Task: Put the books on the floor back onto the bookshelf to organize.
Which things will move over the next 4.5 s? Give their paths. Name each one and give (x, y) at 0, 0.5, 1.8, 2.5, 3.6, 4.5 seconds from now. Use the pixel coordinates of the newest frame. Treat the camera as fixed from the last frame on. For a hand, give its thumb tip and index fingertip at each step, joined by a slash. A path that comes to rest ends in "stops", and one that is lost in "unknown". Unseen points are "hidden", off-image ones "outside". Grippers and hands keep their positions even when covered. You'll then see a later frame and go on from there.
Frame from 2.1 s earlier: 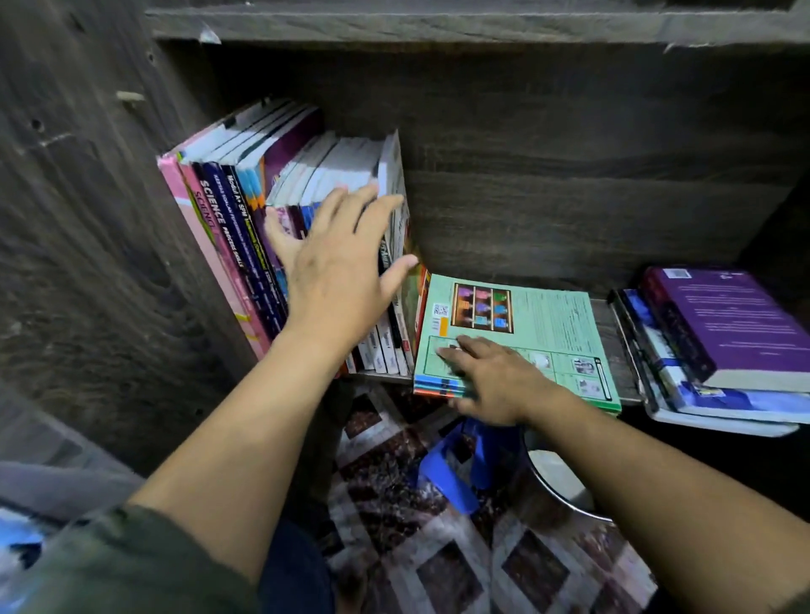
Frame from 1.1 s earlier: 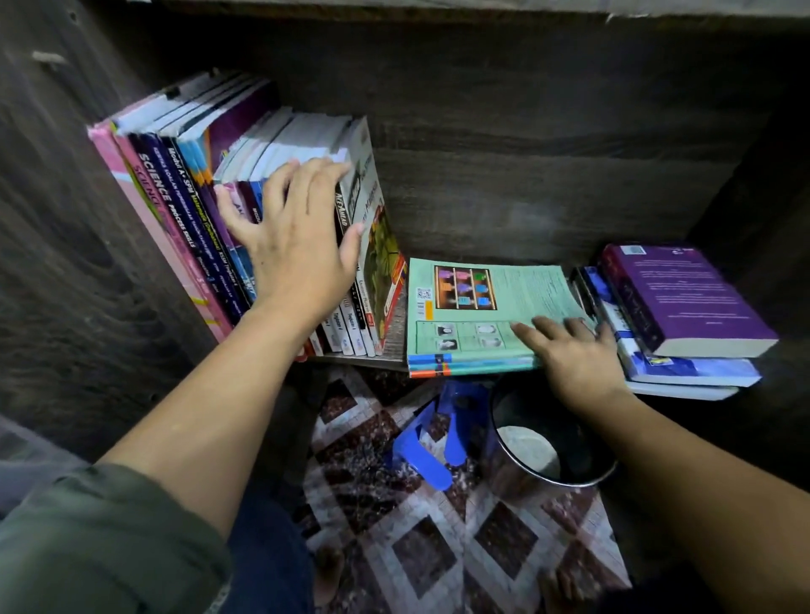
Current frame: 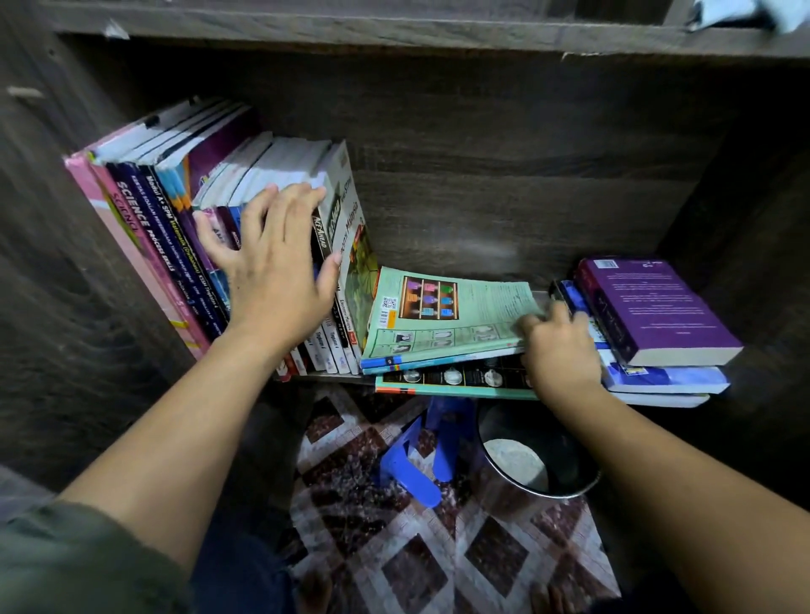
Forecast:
light green workbooks: (449, 319) (441, 303) (354, 269) (356, 262) (341, 275) (341, 275)
teal green workbook: (456, 379) (456, 379) (477, 335) (439, 313) (359, 267) (352, 261)
left hand: (335, 253)/(313, 190) (322, 251)/(316, 189) (340, 252)/(322, 206) (341, 253)/(323, 205) (315, 232)/(324, 208) (350, 256)/(336, 204)
right hand: (541, 339)/(523, 317) (477, 294)/(490, 272) (446, 408)/(431, 335) (524, 291)/(513, 272) (360, 366)/(373, 280) (380, 309)/(364, 241)

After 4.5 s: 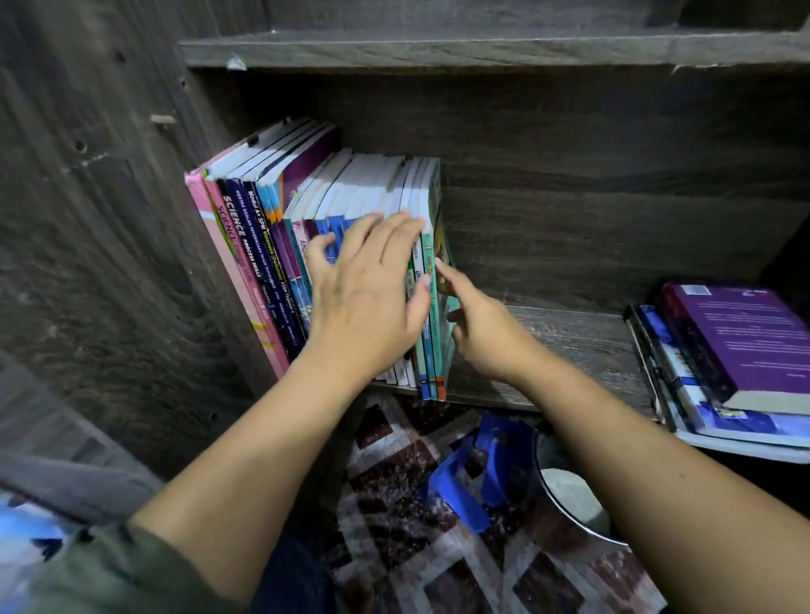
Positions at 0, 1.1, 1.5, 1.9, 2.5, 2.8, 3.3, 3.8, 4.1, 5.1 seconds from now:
light green workbooks: (420, 260) (407, 201) (375, 400) (241, 428) (250, 461) (265, 470) (316, 316) (336, 355) (347, 335) (334, 182)
teal green workbook: (439, 279) (429, 256) (388, 501) (388, 501) (417, 311) (438, 416) (467, 387) (444, 282) (433, 275) (449, 224)
set of blue-spined books: (339, 233) (339, 233) (339, 233) (362, 342) (373, 331) (393, 318) (419, 317) (388, 288) stops
left hand: (426, 271)/(415, 219) (412, 293)/(390, 191) (339, 362)/(366, 249) (218, 380)/(247, 259) (226, 385)/(255, 272) (249, 381)/(281, 269) (285, 222)/(302, 148) (323, 237)/(330, 234) (342, 230)/(339, 202) (457, 300)/(439, 237)
right hand: (447, 324)/(435, 255) (456, 339)/(427, 274) (407, 263)/(401, 187) (337, 268)/(314, 212) (331, 257)/(353, 202) (354, 262)/(384, 199) (392, 263)/(426, 202) (427, 303)/(479, 204) (427, 366)/(438, 284) (471, 334)/(457, 293)

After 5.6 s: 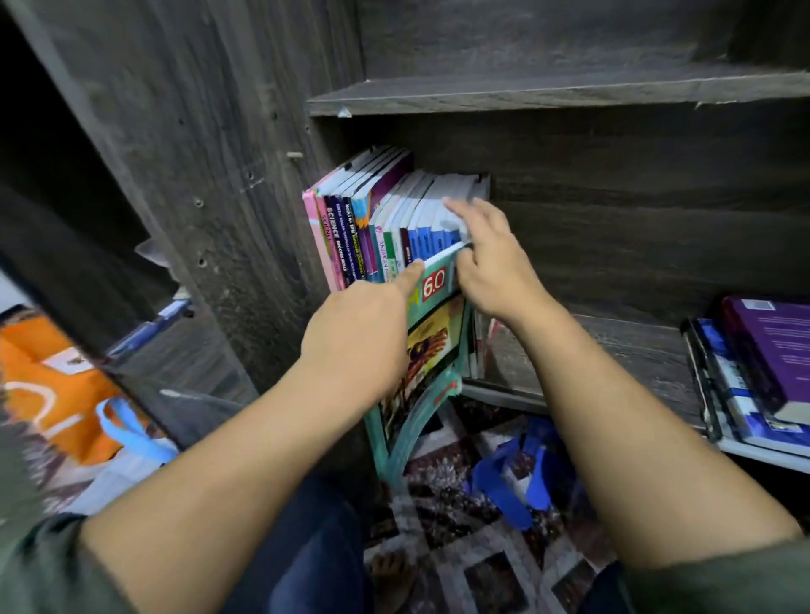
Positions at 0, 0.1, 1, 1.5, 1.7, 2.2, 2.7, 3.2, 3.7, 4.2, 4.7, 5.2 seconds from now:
teal green workbook: (424, 354) (407, 362) (385, 338) (425, 299) (429, 297) (438, 307) (407, 249) stops
thin white-spined book with picture cover: hidden hidden (497, 349) (501, 352) (492, 267) (492, 267) (492, 267) (491, 255) (498, 238) (421, 346) (402, 356) (443, 289)
set of blue-spined books: (433, 241) (448, 315) (468, 299) (471, 290) (459, 268) (459, 268) (459, 268) (459, 268) (459, 268) (453, 321) (465, 300) (499, 279)
left hand: (394, 313)/(422, 235) (377, 312)/(406, 241) (364, 280)/(386, 230) (408, 242)/(408, 207) (407, 226)/(406, 208) (447, 256)/(416, 225) (404, 277)/(358, 233) (478, 281)/(478, 228) (485, 283)/(478, 246) (394, 315)/(402, 241) (369, 315)/(386, 236) (412, 226)/(423, 183)
right hand: (465, 247)/(449, 195) (436, 251)/(412, 206) (453, 251)/(475, 221) (455, 259)/(468, 224) (483, 287)/(521, 203) (502, 328)/(490, 259) (471, 336)/(488, 273) (498, 343)/(487, 285) (529, 331)/(511, 286) (448, 255)/(437, 206) (455, 262)/(473, 220) (497, 273)/(516, 229)

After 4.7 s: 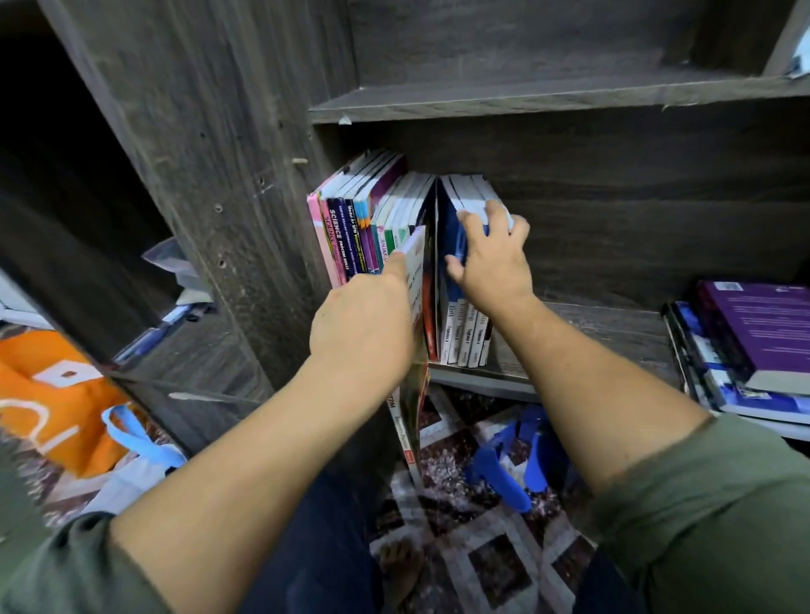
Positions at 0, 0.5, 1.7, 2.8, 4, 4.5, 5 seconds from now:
thin white-spined book with picture cover: (413, 342) (442, 282) (424, 274) stops
set of blue-spined books: (463, 291) (495, 270) (452, 271) stops
left hand: (379, 307)/(391, 234) (412, 224)/(420, 184) (428, 275)/(384, 212) (417, 287)/(353, 238) (413, 283)/(372, 234) (369, 234)/(372, 194) (421, 280)/(374, 237)
right hand: (451, 257)/(466, 217) (491, 265)/(506, 224) (431, 345)/(484, 274) (435, 341)/(480, 282) (433, 340)/(478, 286) (437, 351)/(482, 285) (475, 318)/(477, 290)

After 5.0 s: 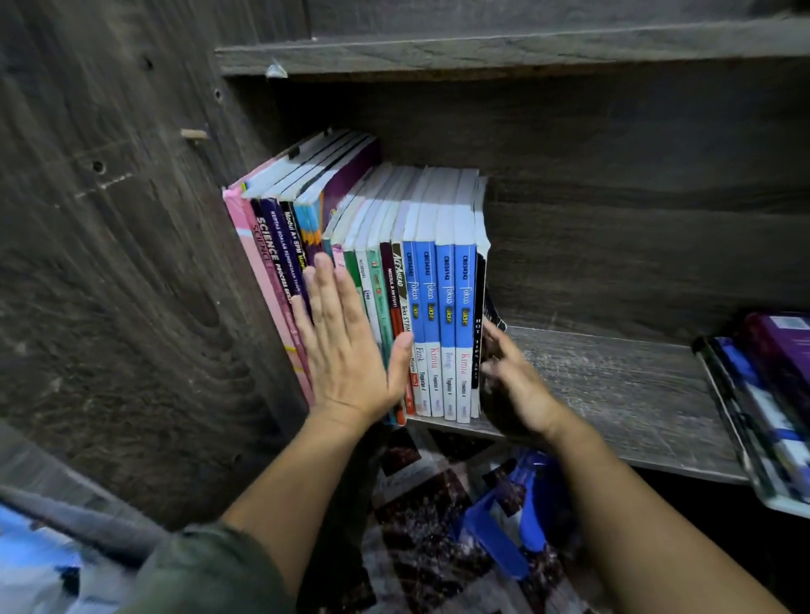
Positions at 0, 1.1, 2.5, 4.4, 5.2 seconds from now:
left hand: (400, 321)/(329, 260) (387, 291)/(322, 236) (637, 379)/(641, 303) unknown
right hand: (473, 364)/(473, 323) (452, 269)/(463, 210) outside outside outside

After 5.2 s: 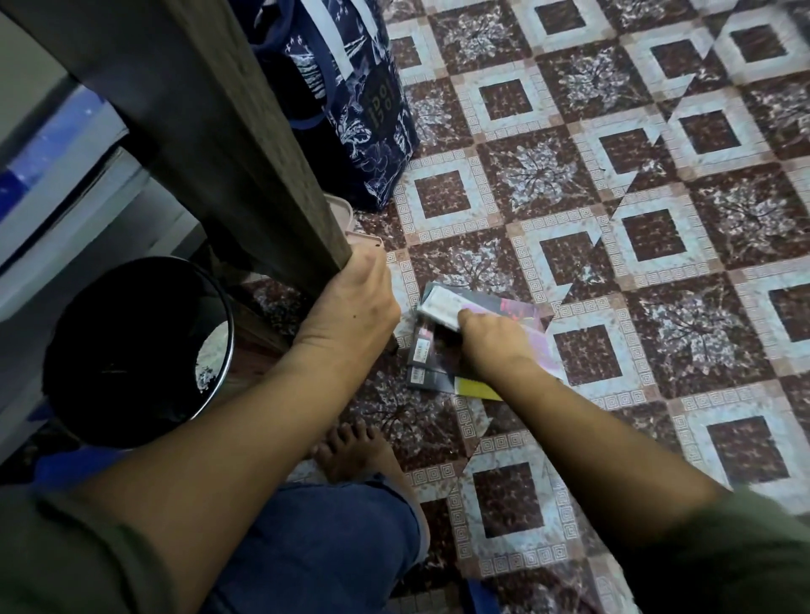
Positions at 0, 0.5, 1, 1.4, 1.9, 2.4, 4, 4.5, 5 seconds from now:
lilac cartoon-cover books: (487, 327) (476, 345) outside hidden outside outside hidden hidden hidden
stack of dark-cover books: (453, 361) (453, 361) (453, 361) (453, 361) (453, 361) (477, 355) (477, 336) stops
left hand: (391, 298)/(384, 280) (385, 297)/(381, 281) (36, 403)/(23, 400) unknown
right hand: (462, 336)/(469, 322) (498, 355)/(488, 336) (227, 413)/(188, 366) unknown

